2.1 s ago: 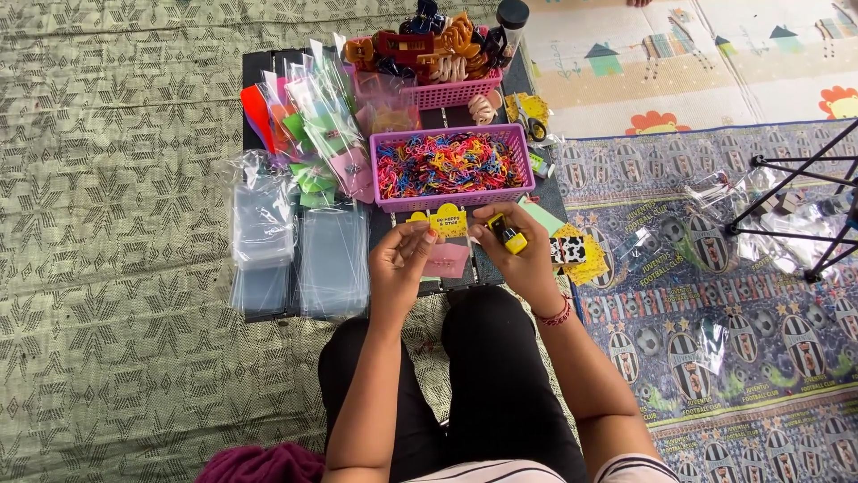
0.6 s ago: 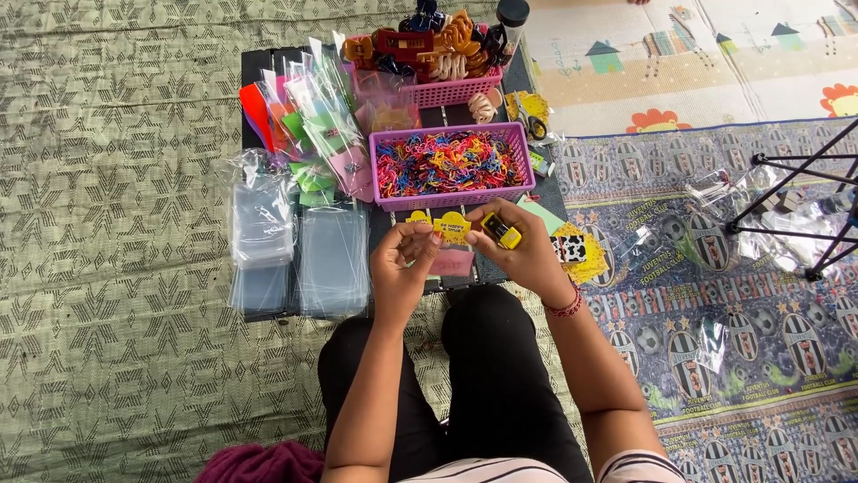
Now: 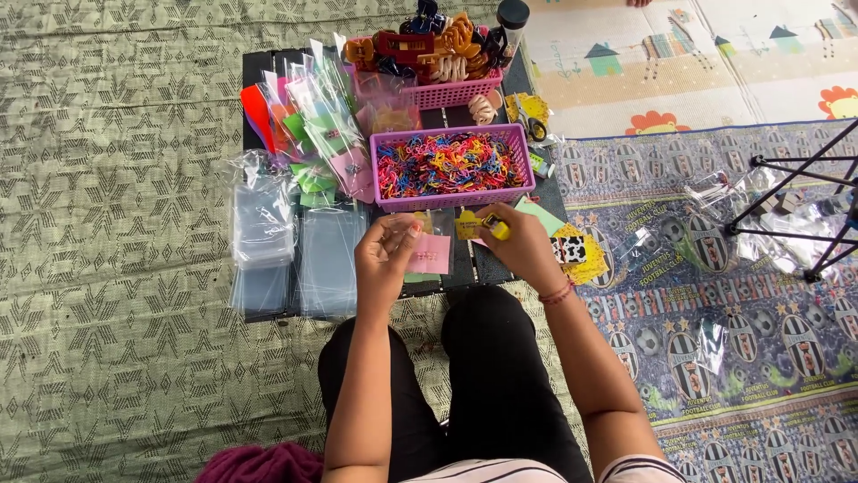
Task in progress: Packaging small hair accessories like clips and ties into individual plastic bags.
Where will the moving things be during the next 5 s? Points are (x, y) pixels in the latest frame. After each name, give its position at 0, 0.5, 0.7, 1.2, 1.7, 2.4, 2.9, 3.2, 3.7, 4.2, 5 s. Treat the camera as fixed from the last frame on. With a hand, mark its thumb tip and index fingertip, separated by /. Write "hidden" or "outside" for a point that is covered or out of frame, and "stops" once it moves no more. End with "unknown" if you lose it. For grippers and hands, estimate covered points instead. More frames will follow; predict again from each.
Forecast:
small yellow stapler: (496, 227) (491, 231) (488, 236) (502, 239) (499, 248) (501, 245) (498, 251) (493, 251) (499, 245) (511, 232) (479, 236)
clear bag with pink card and pink accessory: (429, 250) (443, 245) (443, 249) (450, 258) (450, 252) (453, 265) (452, 267) (454, 263) (452, 260) (450, 253) (429, 247)
left hand: (418, 231)/(413, 217) (432, 234)/(387, 188) (422, 234)/(388, 192) (439, 243)/(438, 220) (443, 250)/(442, 231) (440, 254)/(445, 236) (443, 257)/(448, 240) (445, 259)/(449, 235) (433, 251)/(435, 242) (441, 240)/(440, 238) (423, 226)/(424, 223)
right hand: (479, 234)/(479, 214) (464, 224)/(474, 204) (464, 227)/(475, 202) (471, 238)/(471, 227) (471, 253)/(468, 239) (471, 246)/(469, 235) (473, 258)/(464, 244) (467, 253)/(460, 239) (470, 249)/(469, 244) (478, 230)/(475, 221) (476, 241)/(470, 220)

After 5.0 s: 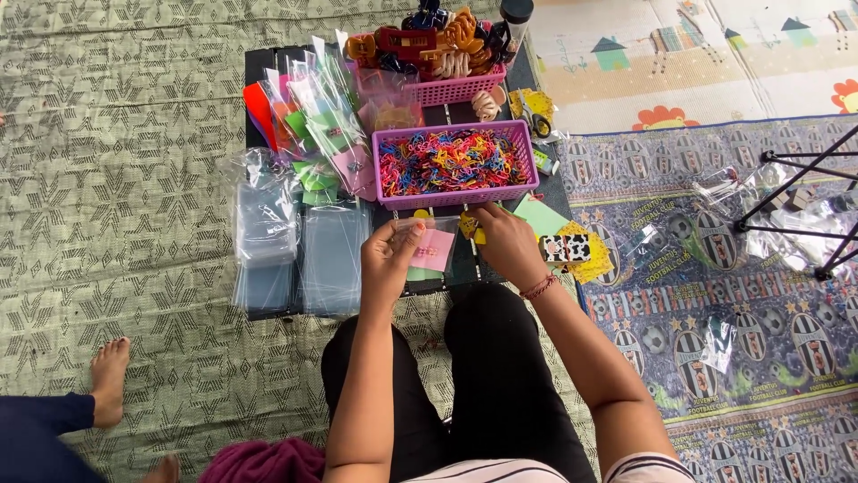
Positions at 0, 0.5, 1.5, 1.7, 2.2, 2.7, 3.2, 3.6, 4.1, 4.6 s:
small yellow stapler: (481, 235) (493, 228) (495, 223) (491, 222) (489, 224) (492, 224) (486, 226) stops
clear bag with pink card and pink accessory: (430, 247) (424, 245) (442, 258) (443, 260) (448, 258) (443, 251) (436, 249) (440, 247) (433, 245) (432, 243)
yellow header label: (468, 224) (472, 226) (456, 234) (456, 233) (455, 231) (453, 221) (451, 221) (449, 221) (429, 213) (424, 210)
left hand: (424, 225)/(425, 222) (416, 224)/(417, 219) (434, 238)/(443, 231) (436, 238)/(441, 224) (447, 240)/(436, 228) (441, 233)/(428, 220) (427, 230)/(421, 210) (437, 238)/(423, 212) (419, 225)/(406, 214) (415, 224)/(404, 218)
right hand: (479, 240)/(472, 219) (478, 231)/(475, 222) (467, 228)/(467, 219) (467, 225)/(466, 216) (465, 226)/(464, 214) (458, 231)/(462, 189) (456, 230)/(459, 190) (454, 232)/(458, 192) (450, 233)/(457, 193) (449, 225)/(459, 197)

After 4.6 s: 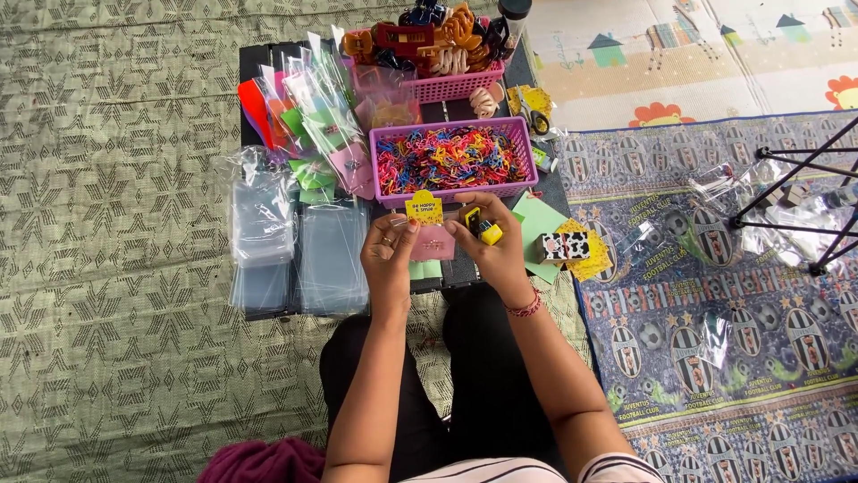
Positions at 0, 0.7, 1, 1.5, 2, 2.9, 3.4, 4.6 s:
small yellow stapler: (483, 227) (463, 235) (461, 235) (460, 231) (471, 220) (467, 234) (522, 248) (535, 235)
yellow header label: (424, 208) (438, 213) (442, 215) (442, 215) (426, 210) (419, 223) (427, 226) (427, 226)
clear bag with pink card and dark accessory: (350, 161) (350, 161) (350, 161) (350, 161) (350, 161) (350, 161) (350, 161) (386, 186)
left hand: (414, 223)/(403, 217) (429, 227)/(415, 220) (433, 228)/(418, 222) (437, 228)/(424, 225) (418, 226)/(405, 213) (361, 214)/(353, 200) (335, 158)/(301, 135) (367, 177)/(364, 164)
right hand: (449, 224)/(459, 195) (471, 207)/(453, 220) (468, 199)/(462, 233) (469, 197)/(468, 239) (441, 219)/(444, 217) (446, 224)/(449, 216) (501, 231)/(497, 226) (508, 218)/(503, 212)

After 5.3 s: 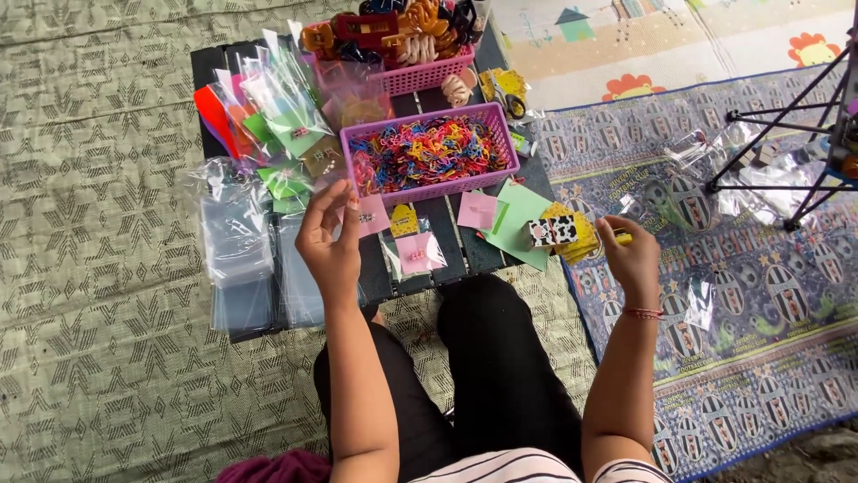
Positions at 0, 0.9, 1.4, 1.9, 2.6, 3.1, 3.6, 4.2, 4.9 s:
small yellow stapler: (622, 237) (554, 128) (543, 105) (587, 170) (558, 130) (507, 56) (408, 186) (430, 197) (433, 202)
clear bag with pink card and dark accessory: (367, 205) (370, 204) (373, 207) (378, 209) (382, 209) (371, 208) (372, 213) (387, 213) (388, 216)
black-handled scissors: (511, 102) (511, 102) (508, 100) (538, 160) (516, 206) stops
left hand: (355, 202)/(344, 184) (362, 199)/(354, 183) (365, 200)/(361, 184) (369, 201)/(365, 185) (375, 202)/(370, 186) (362, 206)/(351, 187) (347, 205)/(348, 190) (360, 210)/(350, 192) (370, 219)/(361, 195)
right hand: (599, 221)/(607, 223) (536, 119)/(542, 117) (521, 102)/(526, 111) (561, 163)/(560, 165) (541, 125)/(547, 121) (479, 44)/(477, 35) (377, 193)/(379, 179) (401, 203)/(386, 187) (400, 206)/(394, 196)

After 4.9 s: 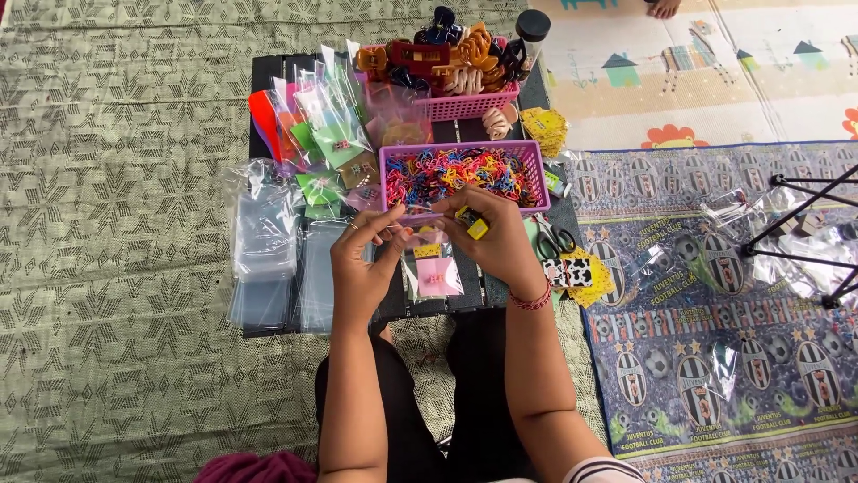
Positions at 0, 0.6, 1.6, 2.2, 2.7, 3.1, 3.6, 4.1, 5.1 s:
small yellow stapler: (472, 223) (478, 218) (471, 223) (479, 221) (472, 224) (471, 220) (475, 212) (473, 215) (623, 113)
clear bag with pink card and dark accessory: (425, 231) (429, 248) (426, 230) (430, 233) (427, 230) (425, 224) (427, 227) (423, 231) (425, 234)
right hand: (439, 222)/(435, 212) (444, 216)/(440, 207) (444, 222)/(433, 203) (452, 213)/(441, 208) (445, 222)/(436, 209) (440, 219)/(436, 214) (440, 217)/(440, 204) (441, 215)/(440, 209) (587, 84)/(594, 95)

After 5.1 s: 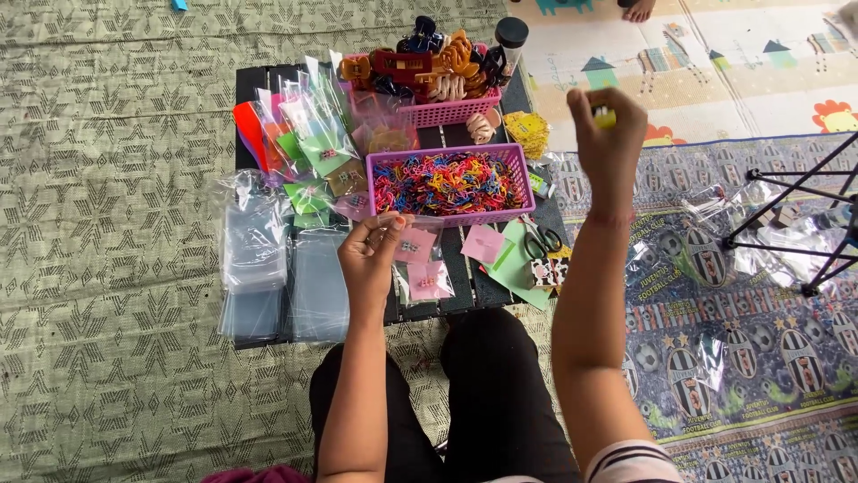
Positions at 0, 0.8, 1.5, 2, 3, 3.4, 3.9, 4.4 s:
small yellow stapler: (605, 118) (581, 114) (567, 111) (564, 132) (558, 247) (549, 256) (546, 288) (547, 302)
clear bag with pink card and dark accessory: (414, 243) (411, 237) (412, 237) (447, 251) (467, 295) (468, 303) (490, 291) (494, 290)
yellow header label: hidden (527, 126) (528, 117) (508, 138) (481, 245) (479, 261) (497, 273) hidden
left hand: (401, 225)/(396, 215) (400, 215)/(397, 207) (400, 214)/(397, 208) (439, 235)/(439, 231) (473, 261)/(473, 252) (472, 275)/(473, 265) (483, 292)/(494, 293) (488, 298)/(496, 298)
right hand: (568, 91)/(576, 101) (533, 120)/(539, 117) (548, 108)/(552, 108) (532, 121)/(533, 117) (511, 246)/(519, 231) (505, 267)/(515, 244) (521, 251)/(530, 254) (520, 259)/(542, 269)

